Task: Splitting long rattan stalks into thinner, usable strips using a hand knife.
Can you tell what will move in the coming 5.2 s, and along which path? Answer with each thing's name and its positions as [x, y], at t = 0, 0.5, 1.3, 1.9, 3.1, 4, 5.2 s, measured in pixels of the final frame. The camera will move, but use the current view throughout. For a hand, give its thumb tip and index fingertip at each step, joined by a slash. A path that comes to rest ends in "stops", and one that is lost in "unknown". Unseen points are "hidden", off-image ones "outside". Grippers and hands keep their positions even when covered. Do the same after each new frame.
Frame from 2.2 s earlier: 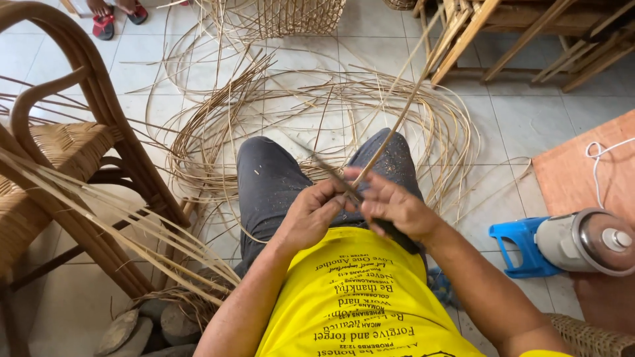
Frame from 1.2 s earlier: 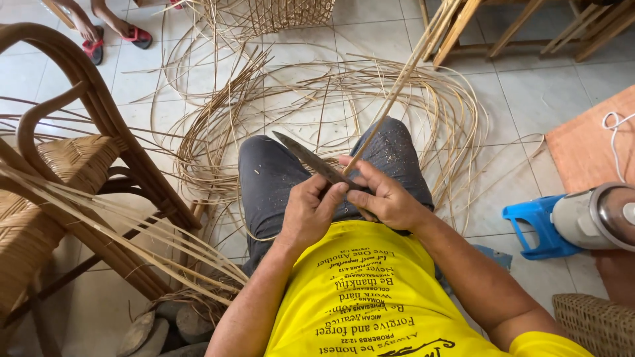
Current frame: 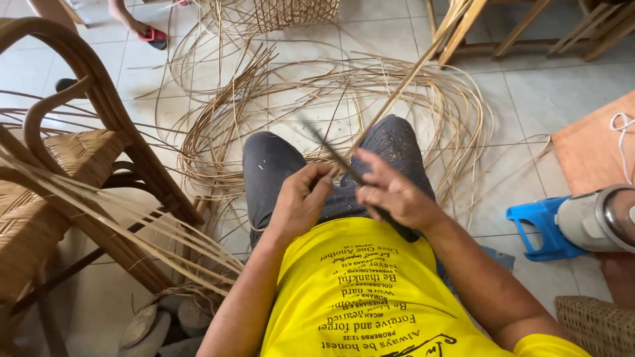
knife with black handle: [355, 177] [341, 178] [389, 180] [385, 184] [375, 149] [382, 137] [468, 116]
long rattan strip: [389, 103] [377, 119] [393, 102] [394, 107] [384, 112] [391, 108] [499, 101]
left hand: [328, 180]/[338, 180] [342, 187]/[350, 185] [335, 189]/[346, 183] [332, 192]/[347, 183] [346, 195]/[345, 192] [334, 206]/[345, 186] [373, 145]/[398, 138]
right hand: [365, 190]/[356, 152] [353, 193]/[343, 163] [376, 165]/[363, 148] [373, 166]/[360, 139] [359, 170]/[356, 152] [364, 155]/[361, 133] [472, 154]/[434, 107]

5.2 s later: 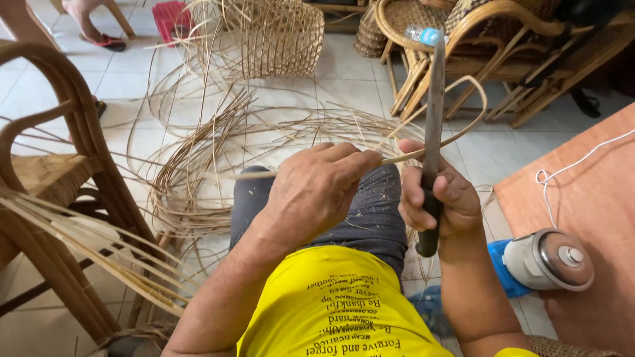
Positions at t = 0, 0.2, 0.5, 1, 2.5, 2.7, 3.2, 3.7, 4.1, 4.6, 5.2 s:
knife with black handle: [433, 149] [396, 203] [400, 168] [367, 214] [355, 224] [367, 210] [347, 233] [355, 227] [388, 181] [433, 119] [434, 97]
long rattan strip: [456, 137] [440, 149] [418, 138] [373, 144] [383, 135] [382, 130] [385, 137] [390, 148] [388, 135] [402, 141] [388, 132]
left hand: [355, 168]/[376, 163] [345, 182]/[367, 180] [318, 211]/[334, 206] [310, 215]/[318, 211] [302, 224]/[311, 224] [306, 222]/[313, 221] [310, 220]/[318, 219] [315, 218]/[322, 215] [309, 212]/[316, 208] [317, 197]/[322, 191] [310, 189]/[311, 192]
right hand: [437, 180]/[404, 141] [397, 205]/[377, 164] [397, 183]/[383, 155] [359, 203]/[345, 172] [349, 214]/[330, 187] [356, 199]/[338, 168] [344, 220]/[322, 192] [353, 220]/[332, 190] [384, 167]/[367, 138] [437, 133]/[417, 110] [438, 107]/[421, 94]

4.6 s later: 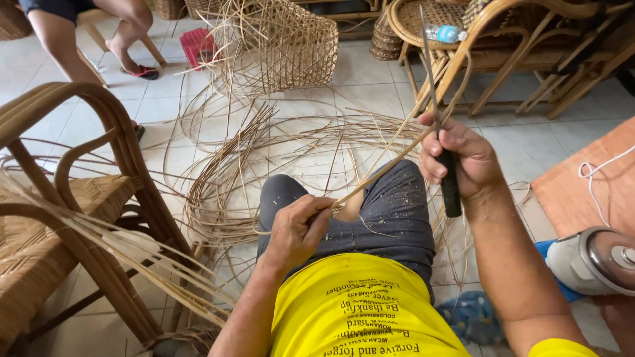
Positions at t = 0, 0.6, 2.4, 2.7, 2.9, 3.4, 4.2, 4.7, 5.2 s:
knife with black handle: [439, 124] [437, 104] hidden hidden hidden hidden [380, 198] [359, 229] [327, 234]
long rattan strip: [409, 149] [394, 141] [406, 124] [417, 58] [403, 50] [348, 102] [382, 149] [364, 155] [361, 153]
left hand: [330, 210]/[335, 203] [323, 202]/[325, 205] [362, 187]/[365, 187] [386, 78]/[383, 89] [362, 80]/[359, 86] [289, 195]/[292, 195] [312, 235]/[319, 233] [312, 234]/[319, 233] [311, 239]/[320, 241]
right hand: [444, 137]/[422, 117] [441, 113]/[423, 102] unknown

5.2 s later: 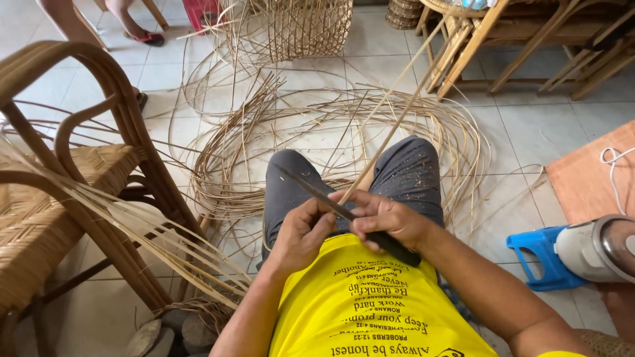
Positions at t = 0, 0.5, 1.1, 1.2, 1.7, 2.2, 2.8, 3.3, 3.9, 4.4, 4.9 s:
knife with black handle: [347, 213] [383, 229] [449, 165] [448, 163] [451, 152] [441, 124] [423, 172] [403, 162] [411, 186] [364, 186] [355, 191]
long rattan strip: [393, 131] [415, 136] [425, 146] [423, 144] [420, 132] [408, 138] [403, 144] [414, 141] [428, 137] [424, 129] [423, 133]
left hand: [333, 217]/[342, 219] [332, 230]/[340, 231] [325, 232]/[336, 230] [326, 229]/[337, 230] [306, 223]/[315, 222] [294, 222]/[298, 224] [330, 214]/[343, 215] [326, 224]/[333, 218] [320, 233]/[327, 228] [371, 191]/[379, 189] [362, 195]/[360, 199]
right hand: [359, 222]/[336, 192] [376, 212]/[355, 191] [443, 148]/[428, 122] [444, 141]/[431, 114] [451, 137]/[434, 107] [450, 140]/[427, 107] [421, 153]/[404, 123] [402, 169]/[394, 143] [402, 174]/[392, 158] [365, 195]/[359, 170] [359, 202]/[351, 186]

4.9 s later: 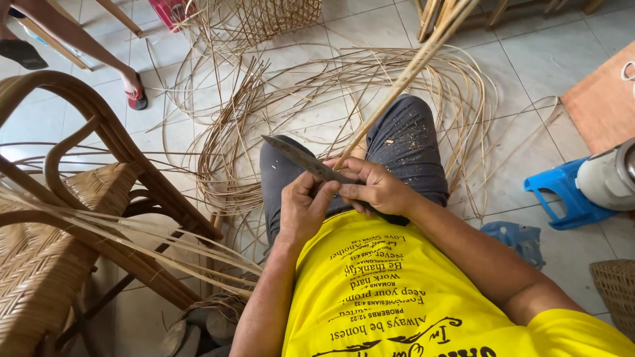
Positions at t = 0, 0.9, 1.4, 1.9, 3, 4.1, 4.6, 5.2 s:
knife with black handle: [332, 178] [350, 158] [328, 181] [325, 182] [323, 178] [361, 144] [357, 150] [565, 59]
long rattan strip: [387, 102] [358, 99] [359, 117] [369, 114] [380, 116] [381, 102] [388, 110] [286, 121]
left hand: [337, 181]/[338, 185] [312, 181]/[322, 173] [318, 190]/[330, 185] [324, 189]/[335, 191] [323, 188]/[326, 192] [320, 196]/[328, 182] [322, 189]/[328, 180] [265, 193]/[266, 192]
right hand: [339, 187]/[327, 173] [353, 176]/[342, 158] [339, 197]/[325, 157] [340, 198]/[324, 162] [338, 196]/[323, 161] [348, 167]/[350, 160] [347, 169]/[349, 173] [567, 34]/[577, 25]

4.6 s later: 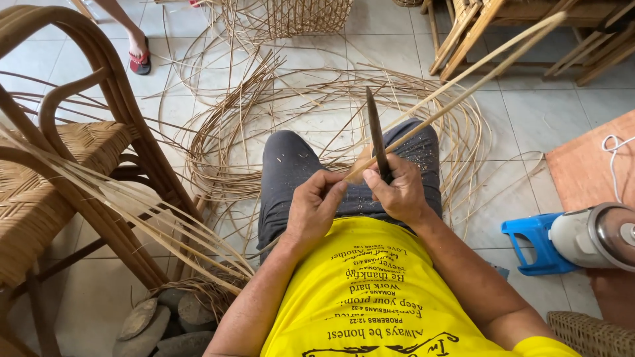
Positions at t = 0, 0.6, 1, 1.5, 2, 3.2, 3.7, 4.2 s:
knife with black handle: [381, 157] [585, 117] [429, 179] [395, 177] [356, 185] [407, 187] [399, 202] [379, 172]
long rattan strip: [422, 125] [319, 113] [348, 93] [378, 112] [401, 114] [411, 112] [422, 118] [426, 115]
left hand: [342, 186]/[348, 179] [281, 179]/[281, 178] [310, 166]/[318, 155] [333, 182]/[337, 173] [335, 187]/[338, 179] [342, 191]/[349, 183] [337, 198]/[347, 189] [337, 197]/[346, 188]
right hand: [367, 173]/[368, 177] [592, 95]/[602, 89] [427, 172]/[420, 139] [384, 158]/[371, 119] [367, 196]/[351, 166] [396, 167]/[380, 136] [386, 188]/[363, 150] [387, 193]/[369, 168]

